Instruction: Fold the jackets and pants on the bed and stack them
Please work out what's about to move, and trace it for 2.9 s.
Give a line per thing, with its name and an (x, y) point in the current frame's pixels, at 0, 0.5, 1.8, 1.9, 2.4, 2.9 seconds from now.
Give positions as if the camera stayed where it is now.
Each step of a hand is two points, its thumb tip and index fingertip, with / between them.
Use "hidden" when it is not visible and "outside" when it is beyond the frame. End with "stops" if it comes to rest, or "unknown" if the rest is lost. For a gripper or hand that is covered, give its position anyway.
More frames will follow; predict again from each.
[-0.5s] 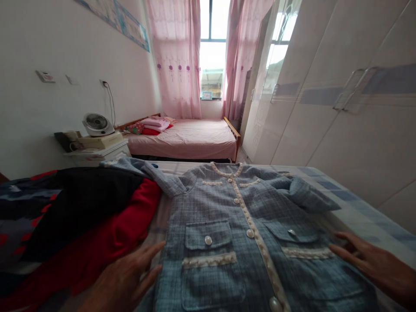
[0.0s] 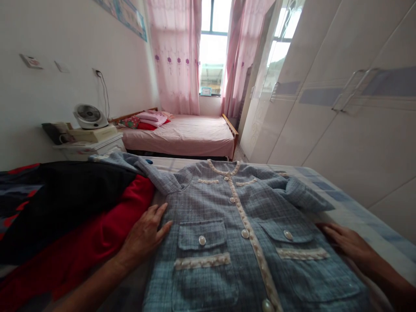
light blue tweed jacket with white trim: (242, 234) (237, 233) (240, 232) (238, 231) (236, 228) (237, 227)
left hand: (171, 220)/(168, 205) (163, 212)/(169, 201) (215, 166)/(218, 166) (206, 183)/(208, 183) (216, 178)/(220, 178) (209, 250)/(215, 227)
right hand: (320, 224)/(317, 232) (316, 189)/(319, 193) (311, 242)/(313, 244) (306, 236)/(302, 224) (280, 200)/(274, 196) (294, 213)/(283, 194)

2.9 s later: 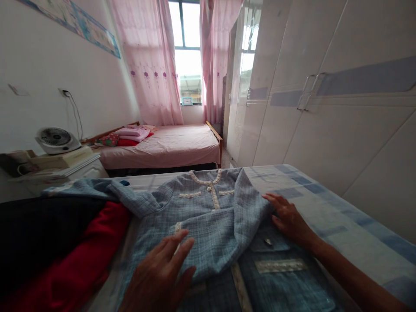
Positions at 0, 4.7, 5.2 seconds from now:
light blue tweed jacket with white trim: (222, 243) (220, 231) (220, 236)
left hand: (188, 282)/(195, 250) (126, 177)/(124, 177) (169, 270)/(194, 254)
right hand: (276, 216)/(263, 198) (230, 215)/(227, 205) (230, 214)/(228, 211)

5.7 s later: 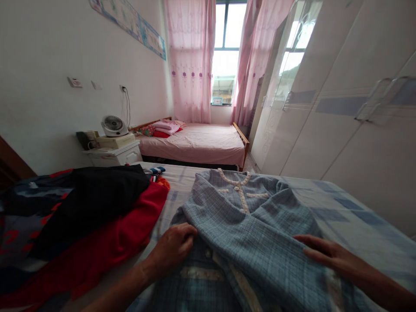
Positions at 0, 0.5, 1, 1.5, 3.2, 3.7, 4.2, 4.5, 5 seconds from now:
light blue tweed jacket with white trim: (244, 243) (251, 248) (249, 241) (251, 229) (255, 282) (250, 242) (248, 252) stops
left hand: (194, 236)/(199, 238) (187, 199)/(191, 195) (193, 214)/(191, 217) (243, 211)/(244, 199) (176, 248)/(176, 248) (176, 205)/(178, 197) (220, 199)/(217, 183) (228, 232)/(228, 215) (226, 230)/(226, 214)
right hand: (304, 246)/(292, 239) (306, 209)/(294, 203) (312, 240)/(301, 229) (288, 191)/(284, 183) (353, 273)/(345, 271) (344, 226)/(333, 217) (262, 176)/(263, 157) (238, 215)/(238, 203) (240, 215)/(239, 203)

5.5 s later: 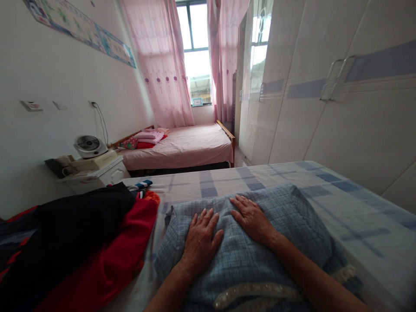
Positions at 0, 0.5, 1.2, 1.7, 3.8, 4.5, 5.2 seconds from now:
light blue tweed jacket with white trim: (246, 247) (246, 247) (246, 247) (251, 249) (290, 234) (277, 228) (295, 232)
right hand: (232, 212)/(231, 200) (233, 211)/(231, 199) (223, 224)/(221, 208) (224, 224)/(222, 209) unknown

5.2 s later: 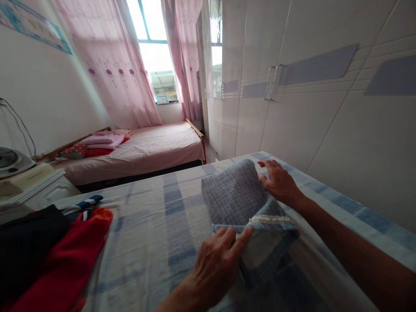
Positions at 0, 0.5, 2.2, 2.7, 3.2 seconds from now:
light blue tweed jacket with white trim: (246, 217) (240, 216) (222, 208) (241, 156) (251, 160)
left hand: (232, 247)/(249, 227) (239, 262)/(249, 254) (200, 241)/(209, 244) unknown
right hand: (258, 177)/(255, 167) (228, 190)/(225, 181) (255, 198)/(248, 200) (260, 150)/(258, 149) (263, 171)/(263, 168)

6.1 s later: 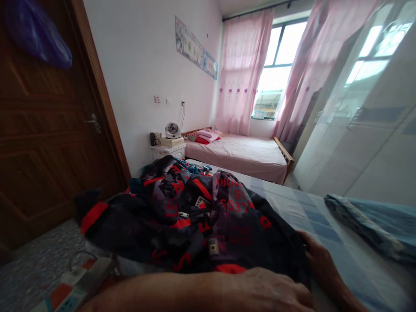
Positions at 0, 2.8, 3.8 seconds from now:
black camouflage jacket with red lettering: (198, 221) (291, 230) (265, 239)
left hand: outside (244, 137)/(239, 140) (245, 186)/(241, 189)

